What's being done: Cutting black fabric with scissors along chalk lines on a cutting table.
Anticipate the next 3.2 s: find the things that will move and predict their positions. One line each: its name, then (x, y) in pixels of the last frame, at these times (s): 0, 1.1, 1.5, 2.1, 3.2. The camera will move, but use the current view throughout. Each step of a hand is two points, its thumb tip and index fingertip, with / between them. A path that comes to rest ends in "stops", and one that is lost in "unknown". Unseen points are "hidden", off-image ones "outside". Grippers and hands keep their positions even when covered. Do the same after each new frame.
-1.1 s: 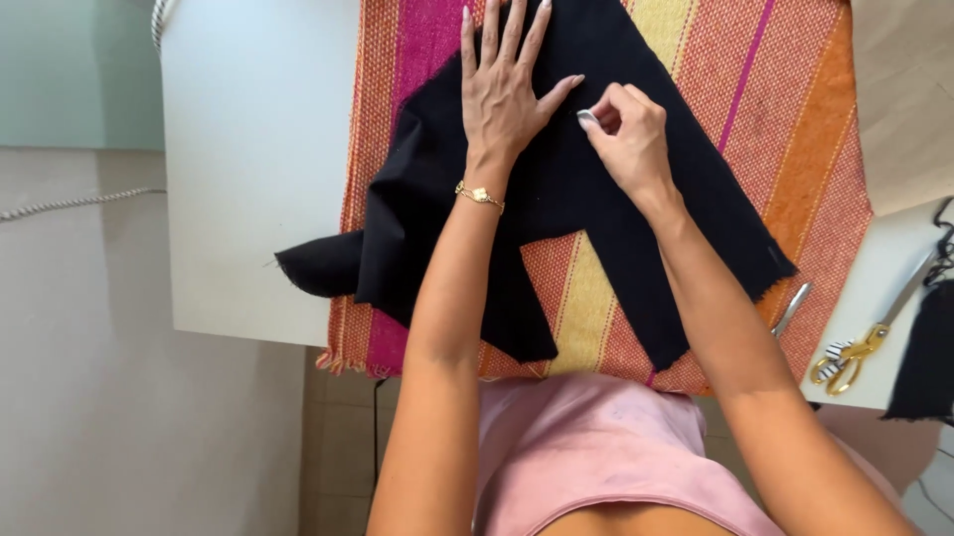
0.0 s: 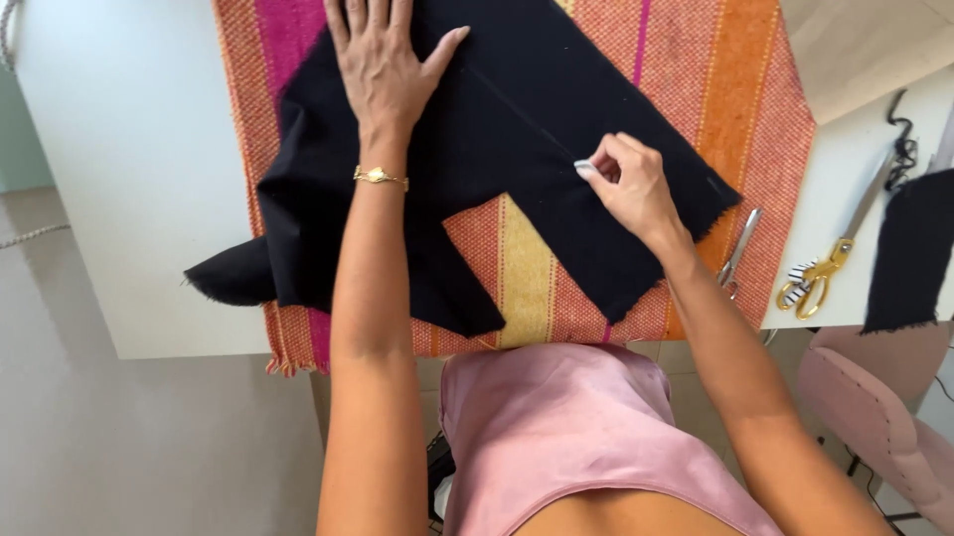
white tailor's chalk: (584, 168) (676, 249) (668, 120) (470, 48) outside
left hand: (466, 22)/outside (469, 22)/outside (460, 40)/outside (586, 172)/(599, 126) (548, 130)/(542, 70)
right hand: (581, 166)/(596, 173) (673, 250)/(688, 258) (656, 128)/(668, 116) (466, 48)/(479, 37) outside

